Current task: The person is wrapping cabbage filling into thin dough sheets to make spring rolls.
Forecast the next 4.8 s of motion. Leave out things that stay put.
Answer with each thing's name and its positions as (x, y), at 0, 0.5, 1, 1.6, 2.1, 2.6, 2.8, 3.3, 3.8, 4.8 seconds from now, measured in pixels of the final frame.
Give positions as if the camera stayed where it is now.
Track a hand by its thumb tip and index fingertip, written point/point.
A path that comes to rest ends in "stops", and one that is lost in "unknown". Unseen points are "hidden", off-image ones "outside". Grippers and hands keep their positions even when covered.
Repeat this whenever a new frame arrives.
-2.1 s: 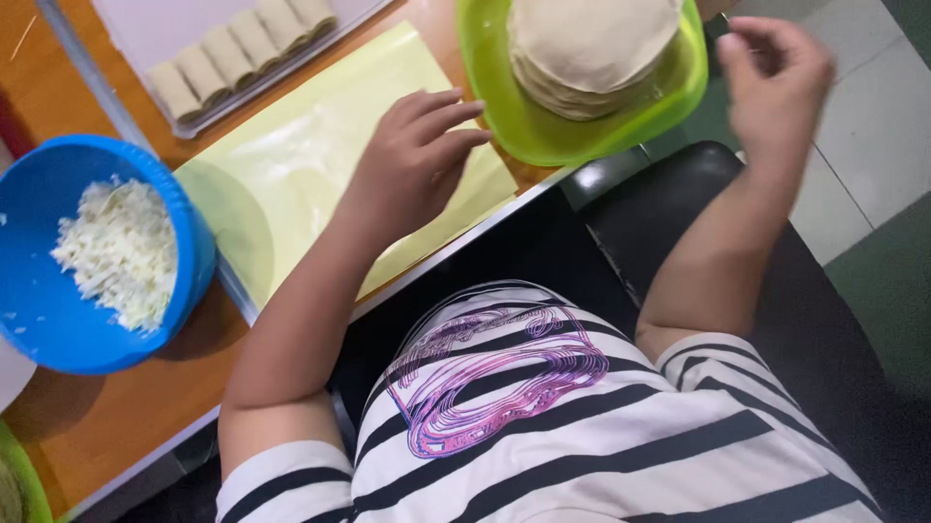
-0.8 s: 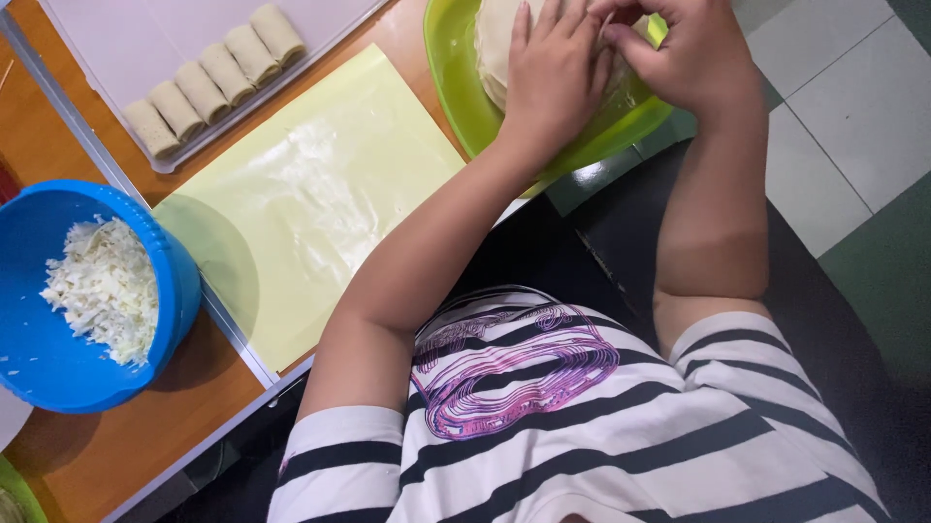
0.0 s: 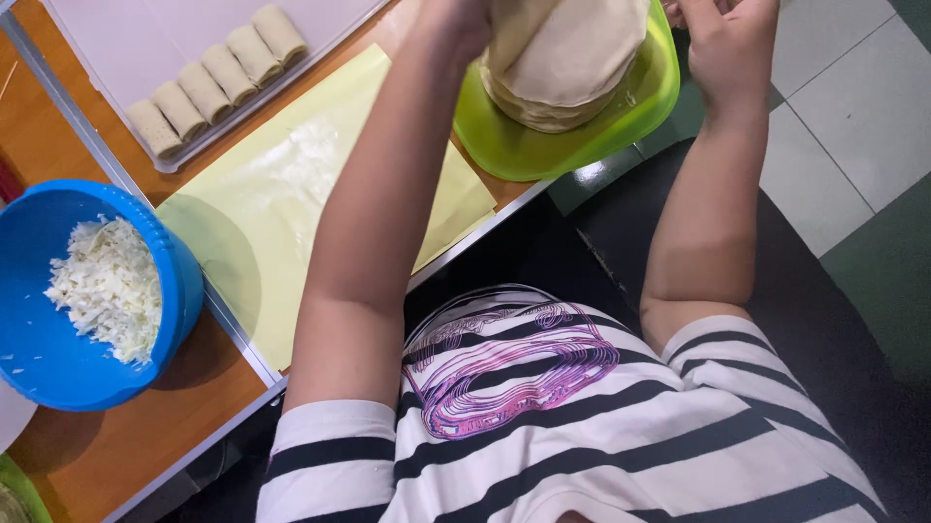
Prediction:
thin round dough sheet: hidden hidden (359, 105) (348, 175) (363, 170) (369, 179) (363, 180) (356, 187) (357, 214) (354, 169)
right hand: outside/(677, 3) outside (392, 119)/(369, 42) (342, 79)/(352, 109) (326, 124)/(313, 118) (333, 134)/(317, 129) (335, 128)/(318, 122) (335, 141)/(318, 128) (388, 200)/(371, 192) (340, 123)/(346, 101)

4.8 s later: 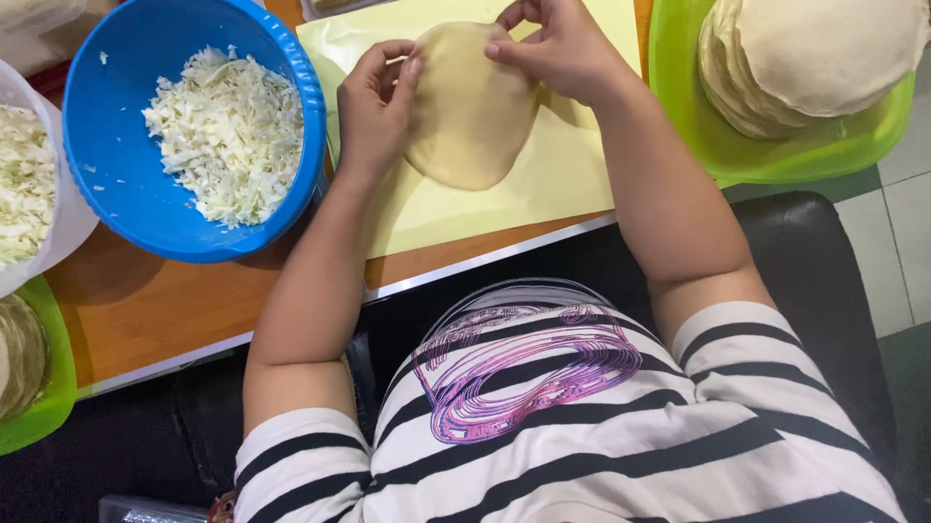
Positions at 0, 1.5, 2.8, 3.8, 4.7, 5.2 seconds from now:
thin round dough sheet: (470, 105) (476, 101) (463, 124) (476, 127) stops
left hand: (418, 62)/(415, 51) (426, 74)/(423, 35) (436, 68)/(431, 49) (447, 107)/(451, 57) (454, 108)/(454, 68) (450, 105)/(456, 84)
right hand: (490, 49)/(501, 27) (509, 21)/(526, 11) (458, 68)/(462, 54) (492, 53)/(491, 24) (476, 85)/(482, 71) (486, 69)/(484, 43)

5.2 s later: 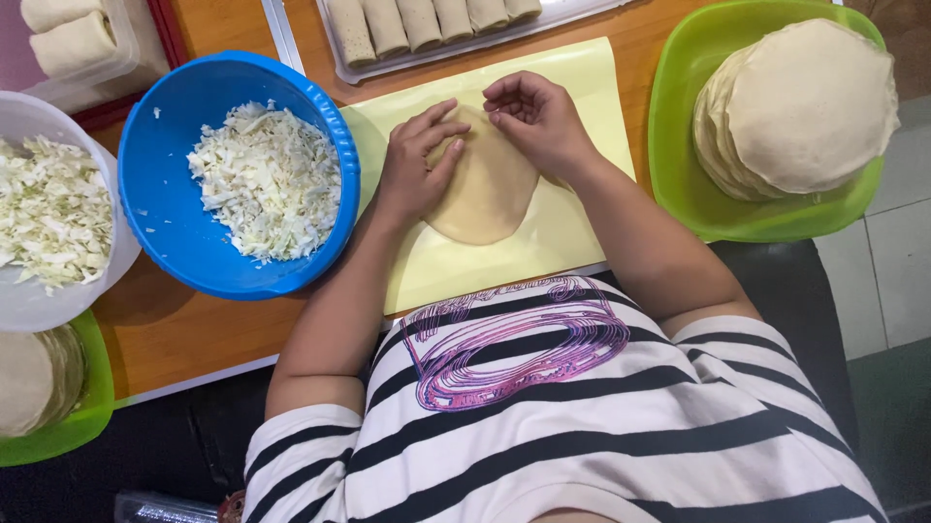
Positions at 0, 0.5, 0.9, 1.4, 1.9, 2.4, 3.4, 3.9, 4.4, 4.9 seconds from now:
thin round dough sheet: (482, 173) (479, 177) (478, 178) (477, 173) (476, 160) (476, 160) (495, 155) (490, 164) (494, 158) (487, 149)
left hand: (460, 147)/(466, 128) (461, 156)/(469, 135) (463, 158)/(475, 138) (464, 158)/(463, 116) (486, 210)/(493, 187) (514, 204)/(522, 187) (507, 118)/(532, 82) (514, 131)/(520, 115) (529, 126)/(535, 88) (442, 175)/(456, 144)
right hand: (493, 115)/(491, 93) (497, 118)/(487, 116) (501, 120)/(486, 123) (498, 123)/(483, 108) (533, 122)/(547, 122) (533, 182)/(548, 189) (529, 137)/(546, 142) (535, 142)/(546, 141) (546, 142)/(547, 137) (540, 173)/(546, 143)

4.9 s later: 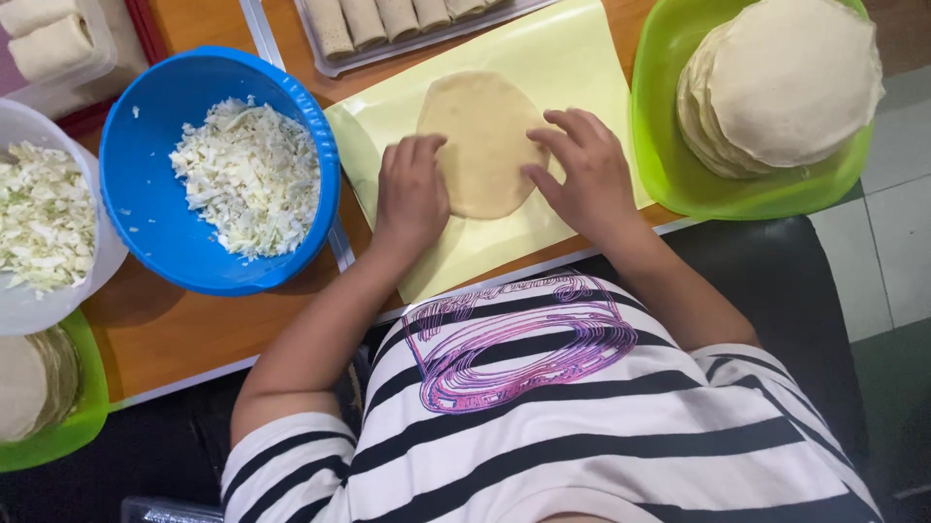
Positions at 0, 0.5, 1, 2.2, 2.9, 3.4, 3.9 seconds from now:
thin round dough sheet: (482, 145) (482, 145) (465, 156) (453, 155) (446, 148) stops
left hand: (431, 172)/(443, 140) (421, 177)/(396, 146) (417, 164)/(407, 150) (404, 162)/(409, 137) (402, 160)/(396, 141) (454, 181)/(418, 113) (447, 228)/(443, 208)
right hand: (531, 167)/(535, 135) (512, 188)/(525, 149) (436, 115)/(406, 92) (424, 114)/(413, 117) (426, 84)/(420, 75) (451, 135)/(451, 67) (484, 219)/(480, 206)

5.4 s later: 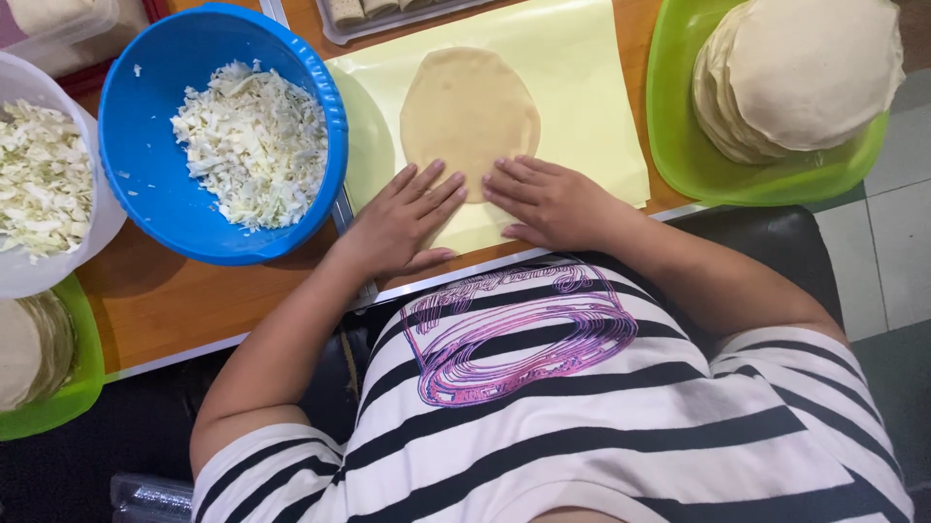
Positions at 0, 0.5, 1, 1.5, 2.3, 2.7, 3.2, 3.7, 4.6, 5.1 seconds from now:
pinch of shredded cabbage: hidden hidden hidden hidden hidden (265, 185) (365, 107) (476, 109) (503, 144) (510, 141)
left hand: (455, 254)/(462, 189) (447, 213)/(462, 191) (454, 215)/(463, 199) (455, 219)/(457, 187) (451, 220)/(455, 195) (447, 208)/(459, 193) (432, 200)/(447, 188) (506, 155)/(460, 133) (490, 170)/(488, 158) (491, 173)/(491, 161)
right hand: (504, 231)/(487, 186) (411, 151)/(389, 133) (302, 180)/(298, 181) (292, 203)/(293, 196) (272, 197)/(267, 195) (268, 182)/(255, 174) (367, 105)/(361, 102) (481, 104)/(474, 95) (517, 141)/(510, 130) (531, 124)/(526, 115)

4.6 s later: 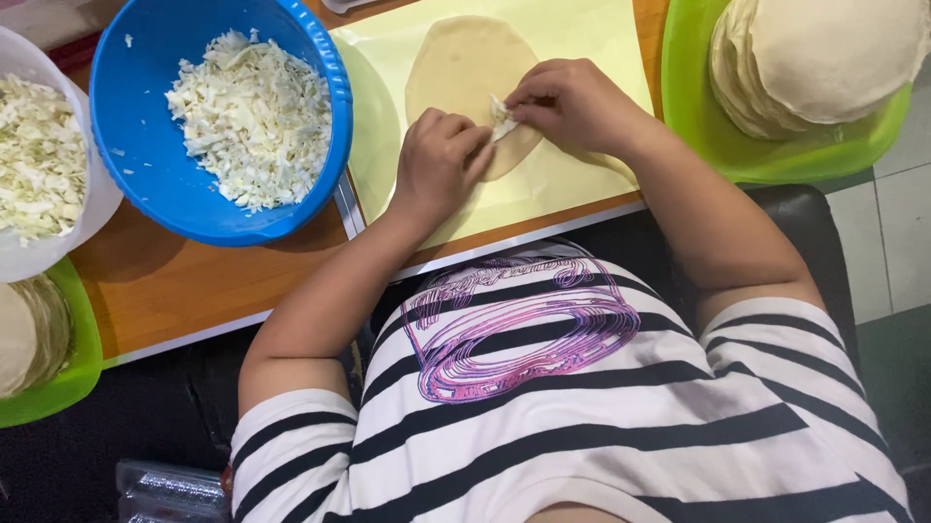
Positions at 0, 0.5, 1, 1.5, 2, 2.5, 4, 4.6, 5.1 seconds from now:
left hand: (488, 148)/(486, 136) (489, 151)/(490, 139) (491, 147)/(487, 137) (459, 150)/(466, 131) (470, 146)/(478, 126) (479, 147)/(487, 114) (486, 158)/(482, 135) (476, 141)/(477, 127) (475, 146)/(476, 118)
right hand: (516, 117)/(510, 105) (532, 99)/(526, 89) (529, 100)/(517, 91) (515, 109)/(500, 96) (504, 124)/(493, 103) (527, 133)/(515, 102) (504, 154)/(498, 111) (510, 98)/(501, 89) (302, 123)/(267, 118)

